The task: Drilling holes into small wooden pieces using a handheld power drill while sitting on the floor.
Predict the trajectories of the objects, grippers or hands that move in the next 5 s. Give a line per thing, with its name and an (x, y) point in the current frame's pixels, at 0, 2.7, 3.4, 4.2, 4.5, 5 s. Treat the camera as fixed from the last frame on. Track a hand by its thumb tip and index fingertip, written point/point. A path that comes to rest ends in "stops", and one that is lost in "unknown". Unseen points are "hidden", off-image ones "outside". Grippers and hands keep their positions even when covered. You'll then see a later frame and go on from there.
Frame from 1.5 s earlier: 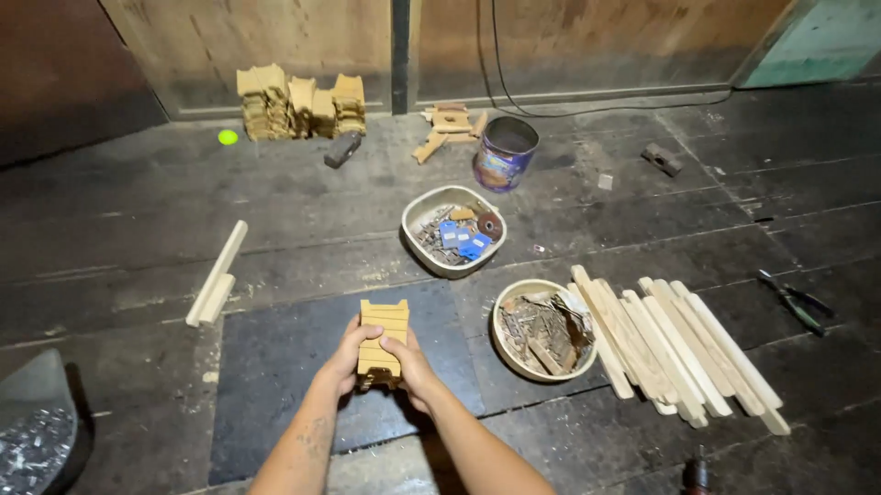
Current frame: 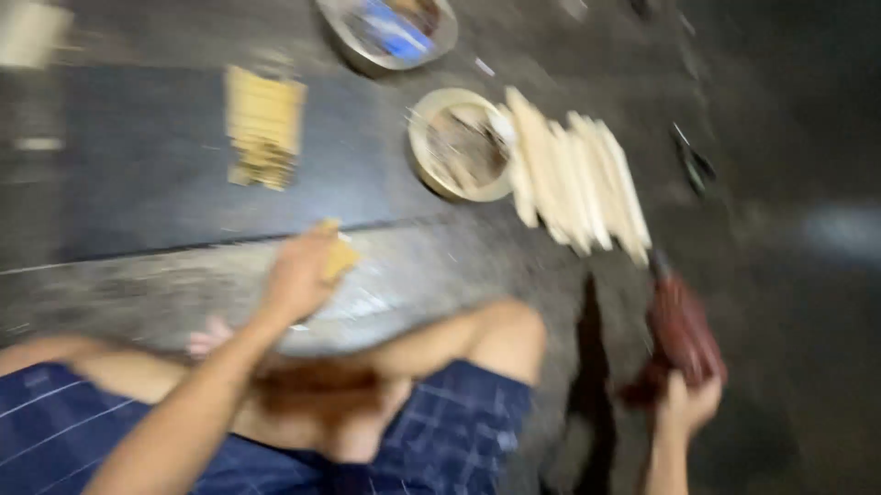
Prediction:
red power drill: (683, 334) (515, 333) (419, 285) (405, 284) stops
notched yellow wooden piece: (336, 254) (342, 297) (338, 282) stops
left hand: (338, 274)/(336, 239) (326, 317)/(329, 278) (332, 308)/(325, 262) stops
right hand: (677, 376)/(702, 359) (512, 369)/(534, 331) (438, 323)/(448, 268) (424, 318)/(435, 260) stops

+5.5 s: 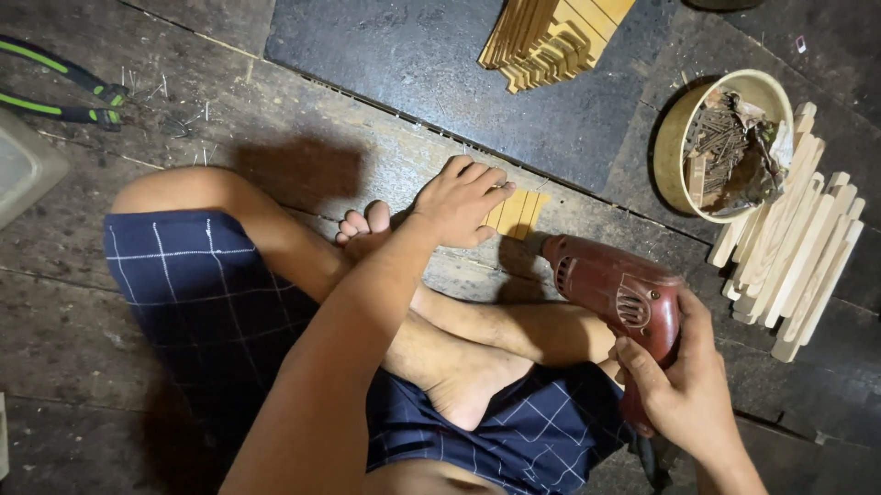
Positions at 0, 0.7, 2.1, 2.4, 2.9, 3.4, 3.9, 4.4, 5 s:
red power drill: (614, 290) (614, 288) (608, 275) (581, 277) (579, 272) (568, 264) (632, 286) (646, 302) (608, 274)
notched yellow wooden piece: (515, 212) (515, 211) (515, 208) (511, 207) (513, 206) (511, 208) (509, 212) (488, 233) (506, 201)
left hand: (488, 229)/(508, 184) (488, 229)/(507, 181) (473, 224)/(503, 182) (471, 218)/(499, 183) (470, 214)/(500, 184) (469, 219)/(499, 187) (494, 231)/(502, 173) (482, 220)/(510, 182) (481, 220)/(505, 183)
right hand: (629, 353)/(672, 288) (627, 350)/(673, 285) (620, 341)/(666, 278) (593, 337)/(637, 269) (593, 332)/(633, 265) (585, 327)/(624, 257) (644, 351)/(696, 285) (650, 368)/(704, 308) (620, 335)/(667, 266)

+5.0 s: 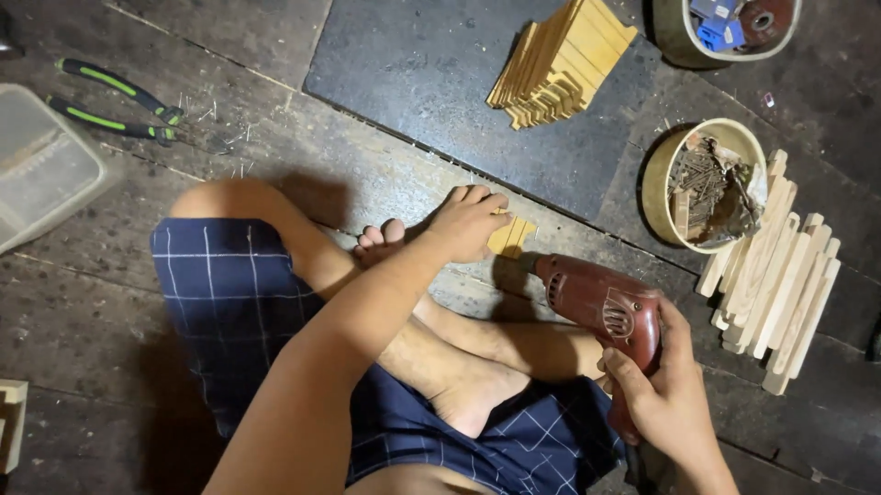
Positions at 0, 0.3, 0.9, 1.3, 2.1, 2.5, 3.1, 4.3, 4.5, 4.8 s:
red power drill: (603, 304) (596, 297) (590, 294) (584, 290) (571, 285) (566, 283) (562, 281) (634, 338) (625, 335) (641, 354)
notched yellow wooden piece: (508, 234) (506, 235) (504, 233) (507, 228) (508, 231) (508, 229) (513, 229) (424, 76) stops
notched yellow wooden piece: hidden hidden hidden hidden hidden hidden hidden (604, 58) (618, 33) (630, 90)
left hand: (484, 251)/(508, 217) (482, 250)/(506, 219) (482, 252)/(505, 218) (482, 244)/(505, 214) (471, 232)/(499, 218) (474, 237)/(498, 220) (481, 237)/(501, 221) (566, 66)/outside (619, 78)/(631, 9) (610, 132)/(641, 62)
right hand: (615, 361)/(657, 298) (608, 353)/(648, 292) (600, 349)/(641, 288) (597, 342)/(636, 283) (585, 337)/(620, 275) (581, 340)/(617, 272) (577, 331)/(614, 274) (631, 393)/(688, 353) (619, 392)/(675, 352) (635, 412)/(692, 373)

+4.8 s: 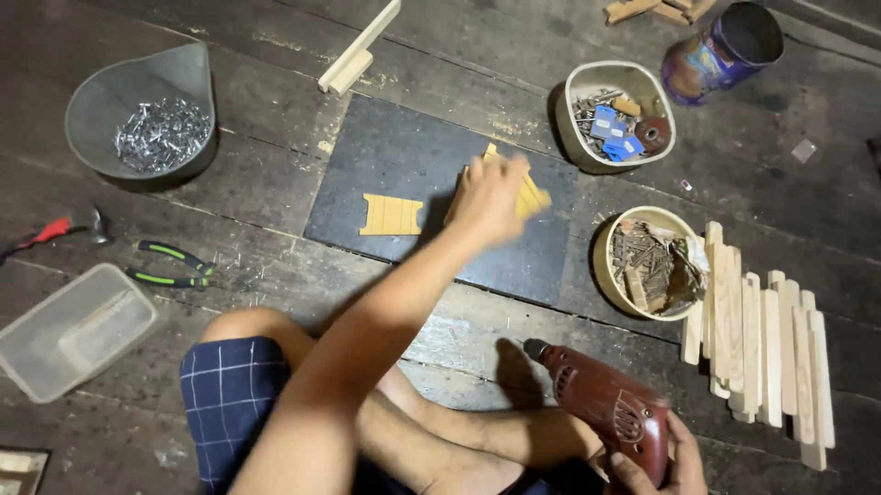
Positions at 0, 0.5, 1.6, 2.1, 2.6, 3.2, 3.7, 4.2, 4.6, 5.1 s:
red power drill: (611, 403) (598, 378) (557, 358) (552, 357) (553, 357) (544, 357) (543, 345) (523, 344) stops
notched yellow wooden piece: (523, 190) (492, 274) (481, 316) (481, 317) (482, 318) (483, 317) (476, 312) stops
left hand: (519, 221)/(525, 171) (469, 272)/(499, 261) (477, 308)/(485, 296) (479, 311)/(485, 298) (478, 312)/(483, 298) (480, 311)/(484, 297) (447, 323)/(467, 298) (448, 319)/(465, 308) stops
right hand: (619, 464)/(663, 413) (607, 431)/(647, 380) (571, 407)/(599, 349) (566, 405)/(593, 348) (569, 399)/(598, 349) (560, 404)/(589, 349) (559, 393)/(588, 342) (539, 389)/(565, 340) (535, 389)/(561, 341) (530, 384)/(557, 337)

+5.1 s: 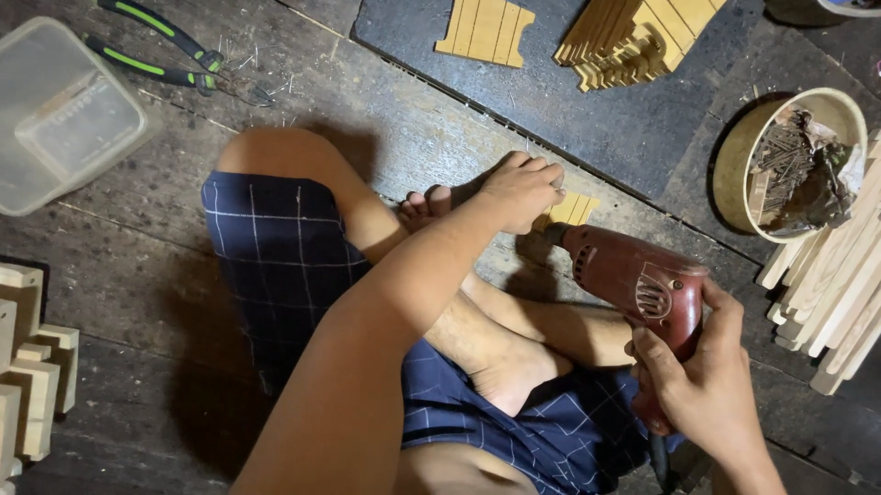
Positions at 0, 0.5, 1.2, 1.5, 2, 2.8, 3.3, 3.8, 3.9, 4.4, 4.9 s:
red power drill: (639, 282) (658, 303) (718, 332) (680, 312) (670, 294) (668, 291) (666, 292) (661, 286) (661, 285) (684, 297) (639, 279)
notched yellow wooden piece: (569, 209) (572, 215) (560, 229) (569, 216) (570, 211) (568, 212) (567, 212) (569, 210) stops
left hand: (529, 212)/(551, 204) (532, 214)/(551, 201) (522, 226)/(560, 202) (533, 220)/(572, 191) (532, 219)/(572, 186) (531, 220)/(572, 185) (532, 220)/(573, 184) (533, 216)/(573, 181) (535, 212)/(575, 179) (518, 217)/(571, 180) (525, 210)/(558, 189)
right hand: (647, 336)/(700, 289) (666, 367)/(731, 302) (717, 397)/(786, 353) (684, 374)/(743, 320) (677, 354)/(735, 304) (673, 350)/(730, 301) (672, 350)/(731, 302) (666, 345)/(723, 299) (664, 344)/(723, 299) (686, 358)/(750, 311) (648, 340)/(700, 289)

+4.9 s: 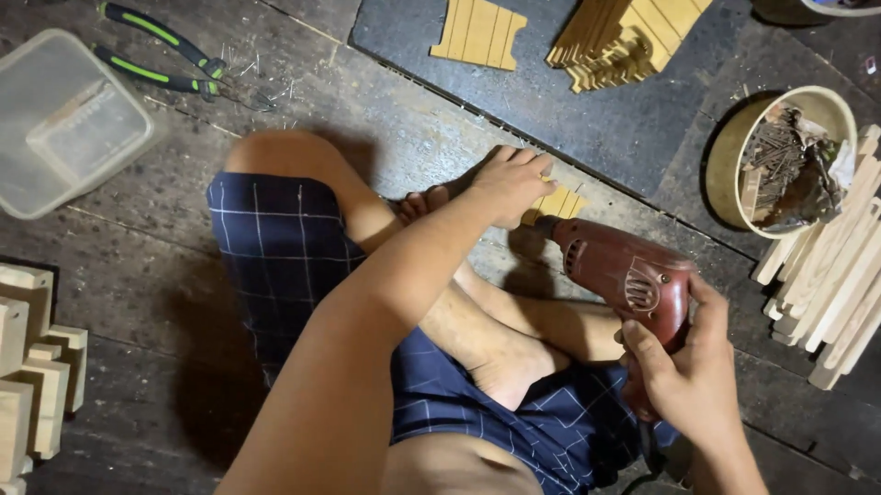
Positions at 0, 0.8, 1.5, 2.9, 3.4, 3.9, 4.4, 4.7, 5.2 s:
red power drill: (626, 274) (616, 275) (680, 293) (686, 363) (776, 292) (760, 239) (766, 238) (760, 233) (738, 227)
notched yellow wooden piece: (555, 205) (557, 208) (555, 188) (483, 20) stops
notched yellow wooden piece: hidden hidden outside (739, 30) (613, 161) stops
left hand: (517, 211)/(549, 190) (523, 212)/(548, 198) (519, 191)/(546, 172) (717, 86)/outside (616, 165)/(639, 135) (621, 154)/(634, 139) stops
right hand: (636, 332)/(686, 282) (627, 332)/(677, 282) (673, 368)/(743, 302) (666, 405)/(729, 394) (772, 354)/(842, 307) (773, 305)/(833, 238) (777, 297)/(837, 237) (778, 288)/(840, 235) (753, 282)/(807, 232)

